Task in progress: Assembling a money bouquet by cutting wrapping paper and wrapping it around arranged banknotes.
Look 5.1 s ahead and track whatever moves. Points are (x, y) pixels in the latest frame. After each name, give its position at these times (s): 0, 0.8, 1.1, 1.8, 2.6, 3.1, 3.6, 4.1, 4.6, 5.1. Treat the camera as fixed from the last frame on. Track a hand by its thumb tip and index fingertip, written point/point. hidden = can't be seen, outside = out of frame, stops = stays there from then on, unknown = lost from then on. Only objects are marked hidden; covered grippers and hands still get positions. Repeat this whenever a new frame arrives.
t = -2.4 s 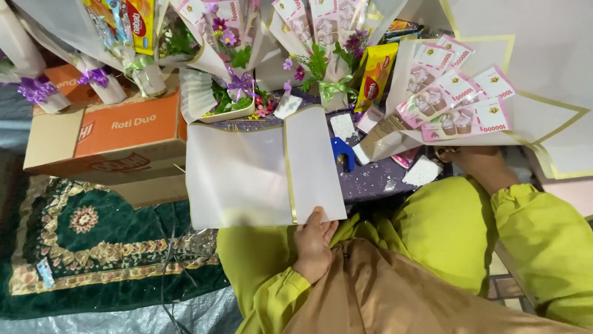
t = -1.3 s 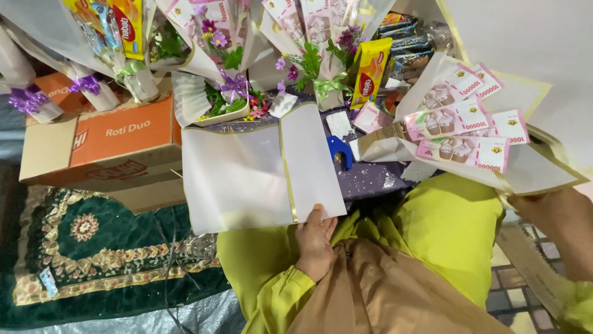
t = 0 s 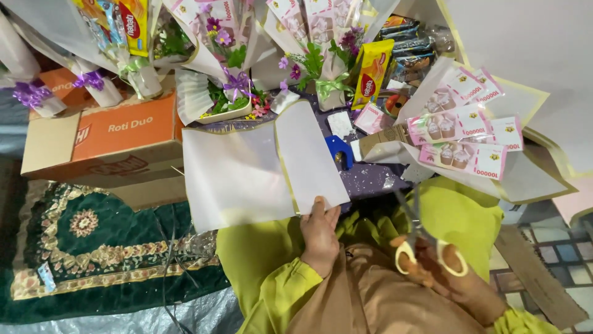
cream-handled scissors: (419, 236) (378, 233) (377, 229) (366, 218) (359, 219) (357, 218) (357, 217) (357, 208) (357, 203) (355, 197)
large gold-edged wrapping paper sheet: (261, 172) (262, 172) (262, 173) (264, 175) (261, 180) (262, 184) (265, 185) stops
left hand: (318, 200)/(322, 197) (321, 192)/(325, 192) (320, 188)/(318, 192) (326, 197)/(332, 194) (322, 204)/(330, 212) (320, 209)/(325, 224) (323, 213)/(333, 216) (326, 219)/(334, 224) (330, 222)/(338, 218) (331, 226)/(337, 218)
right hand: (448, 246)/(397, 243) (401, 239)/(359, 248) (403, 236)/(359, 247) (386, 224)/(352, 232) (368, 232)/(356, 220) (370, 226)/(352, 221) (367, 218)/(353, 212) (365, 212)/(354, 205) (366, 205)/(355, 198) (357, 206)/(355, 190)

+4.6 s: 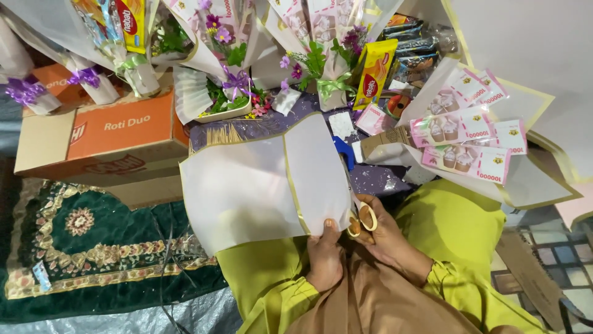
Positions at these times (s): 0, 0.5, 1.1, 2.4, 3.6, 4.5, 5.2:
cream-handled scissors: (356, 205) (354, 198) (353, 183) (346, 159) (550, 69) (535, 96) (535, 96)
large gold-edged wrapping paper sheet: (266, 188) (266, 187) (267, 188) (267, 192) (267, 184) (246, 188) (246, 188)
narrow gold-edged wrapping paper strip: hidden hidden hidden hidden (308, 177) (300, 183) (271, 135)
left hand: (328, 223)/(336, 219) (330, 228)/(336, 220) (333, 232)/(337, 232) (330, 236)/(335, 233) (308, 217)/(321, 225) (298, 232)/(300, 234) (242, 178)/(237, 174)
right hand: (365, 207)/(354, 199) (356, 208)/(354, 192) (356, 192)/(356, 175) (352, 159)/(349, 151) (552, 83)/(566, 78) (389, 181)/(395, 176) (389, 138)/(401, 148)

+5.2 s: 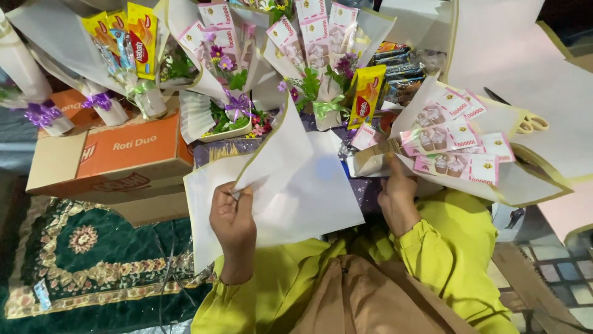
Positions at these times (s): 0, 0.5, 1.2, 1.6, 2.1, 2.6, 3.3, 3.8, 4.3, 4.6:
pink banknote bouquet: (447, 139) (503, 105) (466, 96) (411, 86) (356, 89) (346, 85) (315, 78) (335, 81) (323, 83) (328, 83)
narrow gold-edged wrapping paper strip: (275, 150) (311, 150) (328, 163) (322, 192) (334, 209) (344, 209) (346, 203) stops
left hand: (248, 191)/(243, 187) (253, 172)/(251, 163) (298, 186)/(299, 173) (248, 179)/(293, 153) (342, 201)/(317, 149) (345, 195)/(330, 160) (339, 183)/(319, 144) (349, 184)/(321, 150) (347, 180)/(325, 152) (341, 178)/(321, 151)
right hand: (387, 152)/(400, 162) (434, 148)/(444, 152) (389, 162)/(393, 148) (378, 173)/(371, 145) (361, 179)/(363, 144) (359, 174)/(357, 141) (349, 172)/(358, 114) (352, 170)/(363, 131) (347, 173)/(358, 134) (347, 176)/(357, 133)

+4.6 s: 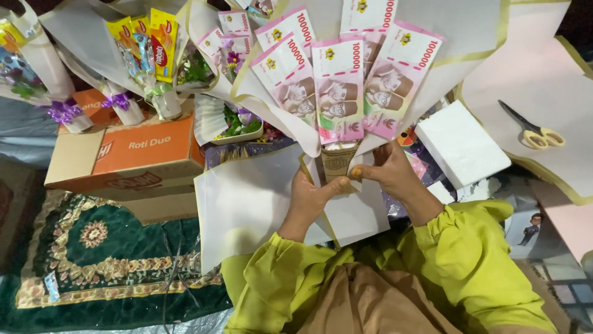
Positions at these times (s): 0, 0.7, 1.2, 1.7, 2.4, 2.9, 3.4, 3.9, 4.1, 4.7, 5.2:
pink banknote bouquet: (341, 91) (299, 99) (257, 84) (273, 94) (317, 109) (284, 103) (247, 98) (270, 98) (287, 106) (311, 115) (299, 116)
narrow gold-edged wrapping paper strip: (354, 210) (351, 207) (337, 192) (354, 196) (350, 174) (369, 194) (376, 189) (372, 182) (369, 176) (360, 169) (348, 162)
left hand: (350, 183)/(332, 156) (343, 189)/(326, 166) (316, 169)/(302, 146) (318, 167)/(314, 155) (336, 181)/(331, 164) (339, 173)/(322, 153) (318, 159)/(309, 152) (326, 168)/(325, 172) (338, 176)/(337, 174) (326, 197)/(330, 197) (332, 202)/(326, 211)
right hand: (356, 182)/(367, 140) (352, 170)/(354, 127) (346, 225)/(351, 211) (376, 231)/(403, 178) (359, 168)/(391, 125) (333, 238)/(341, 208) (362, 216)/(363, 210) (361, 214)/(368, 204) (346, 190)/(357, 188) (341, 184)/(350, 182) (342, 200)/(332, 182)

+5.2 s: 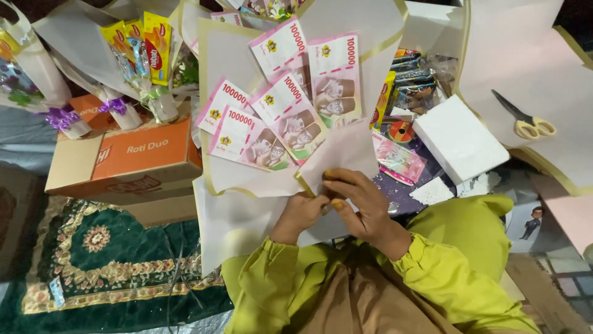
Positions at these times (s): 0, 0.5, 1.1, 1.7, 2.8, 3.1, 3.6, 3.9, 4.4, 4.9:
pink banknote bouquet: (292, 113) (284, 120) (257, 130) (237, 128) (257, 120) (262, 118) (268, 113) (263, 115) (268, 111) (261, 112)
narrow gold-edged wrapping paper strip: (341, 160) (333, 180) (312, 194) (295, 202) (301, 191) (300, 186) (303, 181) (309, 180) (310, 172) (298, 181)
left hand: (327, 200)/(322, 209) (321, 195)/(324, 193) (305, 211)/(307, 190) (287, 219)/(288, 193) (292, 200)/(296, 181) (294, 196)/(298, 172) (300, 197)/(306, 179) (303, 191)/(305, 163) (303, 196)/(297, 170) (289, 196)/(294, 173)
right hand: (333, 198)/(324, 181) (350, 194)/(373, 159) (356, 209)/(366, 175) (387, 195)/(342, 187) (354, 217)/(350, 206) (352, 207)/(347, 199) (359, 198)/(351, 199) (357, 190)/(363, 180) (354, 189)/(366, 167) (363, 255)/(340, 199)

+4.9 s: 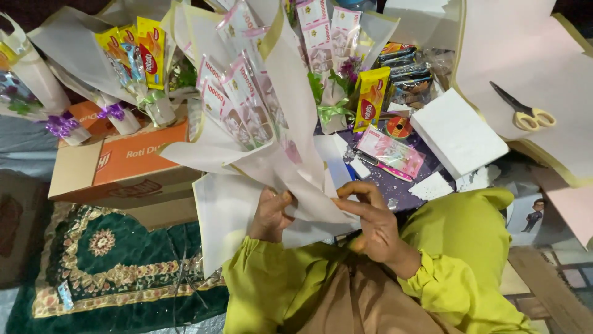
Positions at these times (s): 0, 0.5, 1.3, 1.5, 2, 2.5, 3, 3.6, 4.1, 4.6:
pink banknote bouquet: (255, 113) (301, 111) (309, 120) (327, 123) (346, 122) (348, 123) (332, 125) (314, 119) (275, 123) (271, 118)
narrow gold-edged wrapping paper strip: (295, 181) (319, 178) (332, 180) (338, 183) (348, 196) (348, 202) (339, 193) (329, 179) (307, 182) (305, 176)
left hand: (287, 196)/(291, 173) (310, 197)/(310, 176) (328, 185)/(315, 205) (319, 196)/(319, 194) (327, 202)/(330, 183) (326, 204)/(330, 182) (330, 199)/(322, 173) (315, 190)/(314, 175) (295, 198)/(292, 175) (296, 191)/(292, 168)
right hand: (359, 253)/(335, 198) (336, 209)/(352, 176) (355, 173)/(390, 146) (352, 172)/(373, 152) (336, 165)/(326, 166) (338, 179)/(340, 179) (342, 195)/(333, 167) (356, 145)/(366, 129) (347, 191)/(340, 169) (351, 193)/(333, 172)

